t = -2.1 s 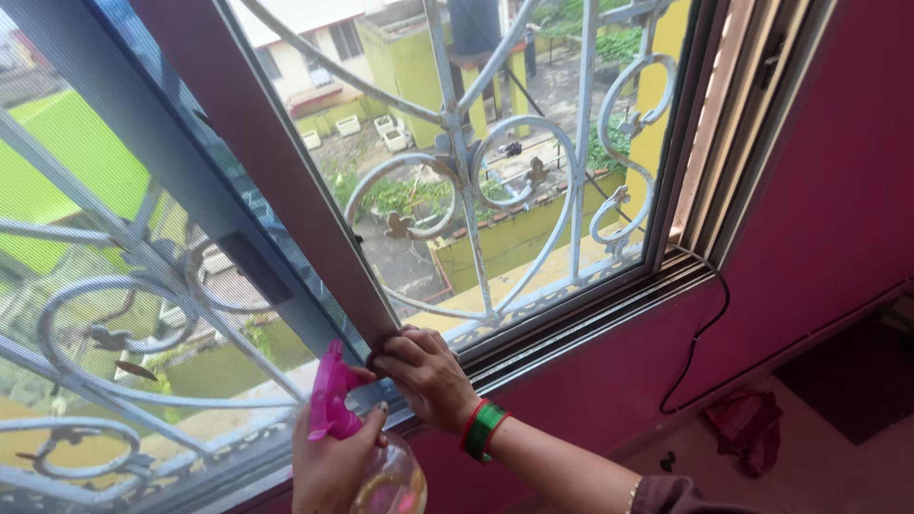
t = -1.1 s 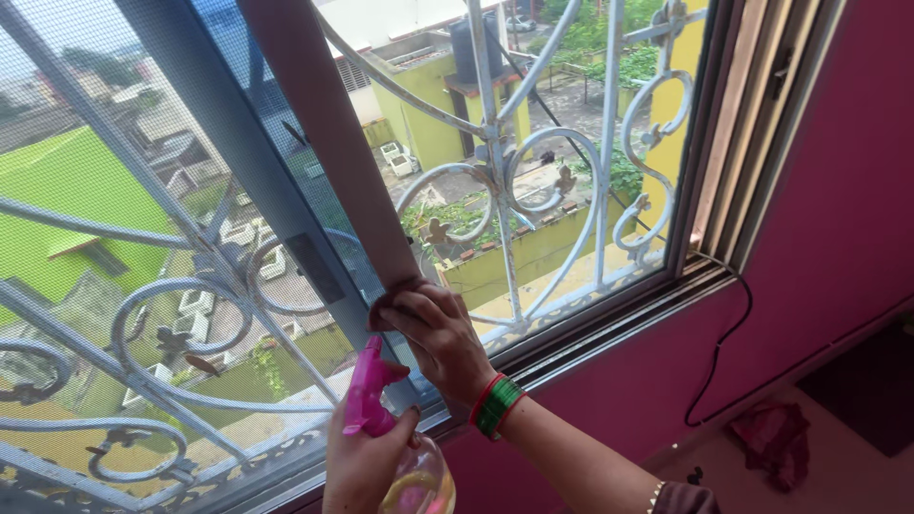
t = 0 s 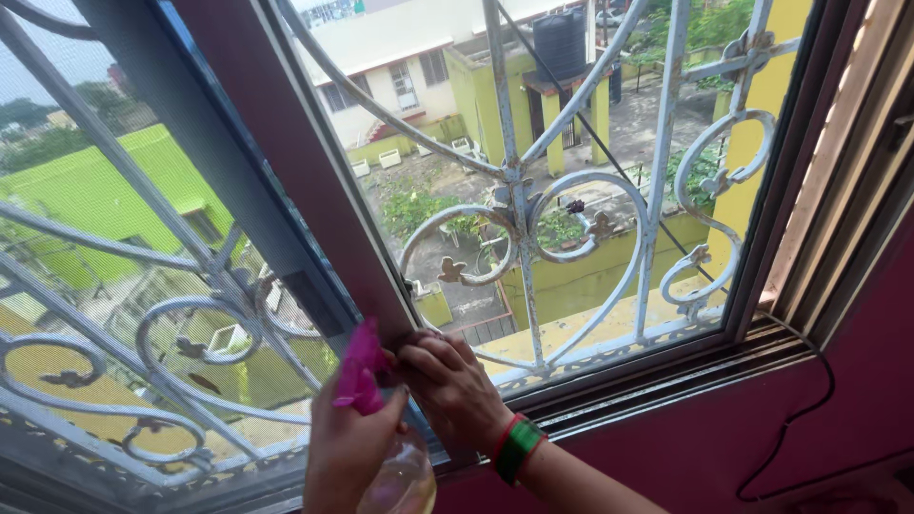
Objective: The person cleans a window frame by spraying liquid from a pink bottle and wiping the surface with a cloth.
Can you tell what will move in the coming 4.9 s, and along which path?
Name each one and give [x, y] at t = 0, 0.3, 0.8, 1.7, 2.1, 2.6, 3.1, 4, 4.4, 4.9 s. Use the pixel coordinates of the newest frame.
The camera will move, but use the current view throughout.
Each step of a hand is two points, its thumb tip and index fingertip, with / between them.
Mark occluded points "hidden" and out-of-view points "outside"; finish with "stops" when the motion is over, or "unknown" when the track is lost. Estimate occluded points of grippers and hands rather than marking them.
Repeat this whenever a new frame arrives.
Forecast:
clear spray bottle with pink trigger: [396, 457] [381, 434] [337, 408] [292, 385] [279, 377] [263, 374] [258, 367] [228, 353] [226, 352] [213, 326]
small dark cloth: [401, 351] [393, 327] [360, 293] [351, 269] [327, 234] [308, 215] [295, 209] [273, 225] [246, 164] [234, 144]
left hand: [406, 388]/[388, 356] [405, 362]/[394, 341] [356, 354]/[332, 286] [336, 330]/[327, 291] [325, 321]/[324, 288] [305, 312]/[311, 276] [293, 305]/[296, 274] [264, 284]/[243, 223] [266, 283]/[258, 234] [257, 249]/[262, 210]
right hand: [409, 388]/[391, 358] [402, 375]/[381, 331] [369, 341]/[343, 305] [363, 312]/[340, 285] [337, 288]/[312, 256] [319, 278]/[289, 244] [306, 273]/[280, 239] [297, 271]/[270, 239] [267, 224]/[236, 186] [265, 209]/[234, 168]

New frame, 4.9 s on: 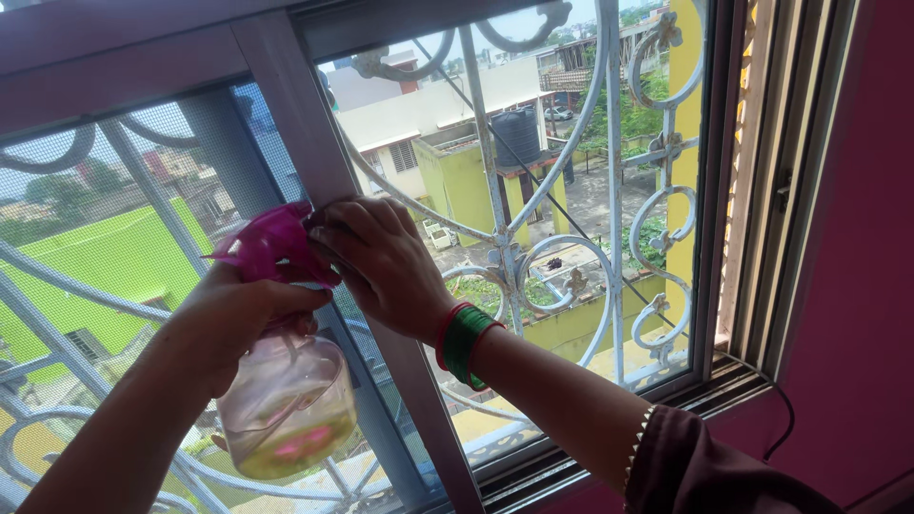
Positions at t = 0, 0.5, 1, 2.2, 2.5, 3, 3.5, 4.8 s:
clear spray bottle with pink trigger: [283, 363] [277, 360] [260, 338] [278, 373] [284, 371] [256, 362] [233, 369] [253, 403]
small dark cloth: [318, 217] [311, 208] [292, 199] [285, 192] [284, 164] [233, 158] [257, 134] [243, 115]
left hand: [322, 296]/[320, 268] [316, 295]/[315, 256] [292, 266]/[291, 245] [299, 310]/[264, 243] [306, 313]/[272, 228] [257, 304]/[212, 219] [250, 307]/[211, 224] [263, 345]/[219, 255]
right hand: [336, 263]/[319, 234] [322, 253]/[306, 224] [313, 239]/[294, 211] [311, 216]/[294, 191] [310, 182]/[291, 155] [260, 176]/[235, 150] [267, 148]/[251, 143] [260, 128]/[234, 113]

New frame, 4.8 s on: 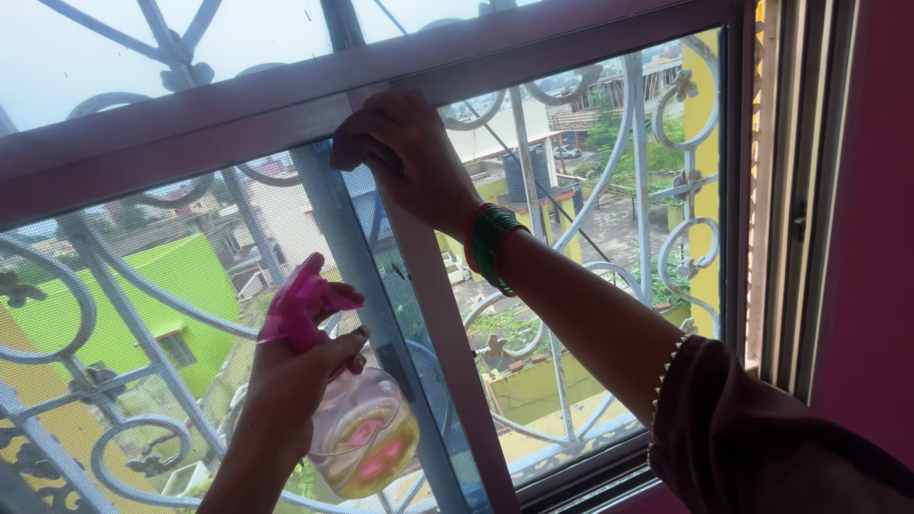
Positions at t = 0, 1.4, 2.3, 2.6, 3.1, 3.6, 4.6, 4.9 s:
clear spray bottle with pink trigger: [348, 397] [378, 421] [342, 448] [341, 452] [343, 457] [338, 480] [302, 492] [279, 480]
small dark cloth: [353, 144] [328, 174] [279, 114] [244, 112] [244, 128] [214, 123] [160, 105] [205, 91]
left hand: [359, 343]/[317, 265] [383, 375]/[337, 306] [354, 399]/[306, 334] [346, 407]/[298, 339] [349, 408]/[297, 338] [341, 434]/[283, 366] [304, 436]/[237, 367] [279, 428]/[209, 344]
right hand: [364, 155]/[348, 142] [342, 191]/[330, 172] [302, 126]/[291, 104] [268, 120]/[250, 96] [271, 137]/[250, 103] [246, 129]/[218, 94] [194, 111]/[152, 67] [227, 104]/[214, 56]

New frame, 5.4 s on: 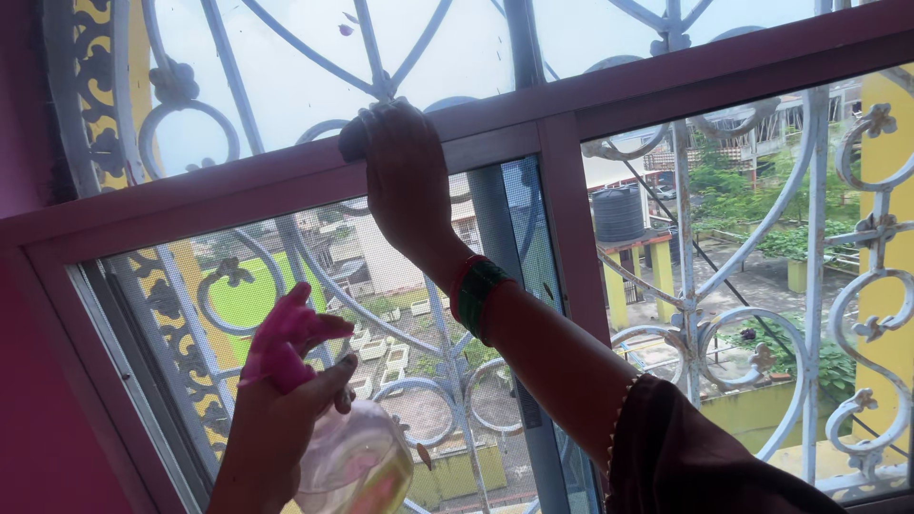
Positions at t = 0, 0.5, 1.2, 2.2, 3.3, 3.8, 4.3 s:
clear spray bottle with pink trigger: [338, 425] [259, 329] [239, 283] [209, 288] [215, 283] [224, 287] [201, 300]
small dark cloth: [354, 138] [284, 153] [282, 142] [263, 124] [283, 126] [285, 130] [262, 131]
left hand: [349, 369]/[305, 291] [285, 268]/[258, 190] [267, 227]/[264, 184] [242, 231]/[241, 201] [249, 227]/[246, 202] [260, 229]/[259, 214] [239, 239]/[237, 226]
right hand: [371, 144]/[362, 114] [317, 161]/[294, 154] [309, 155]/[292, 118] [285, 133]/[270, 102] [304, 138]/[293, 103] [301, 141]/[292, 109] [292, 142]/[278, 116]

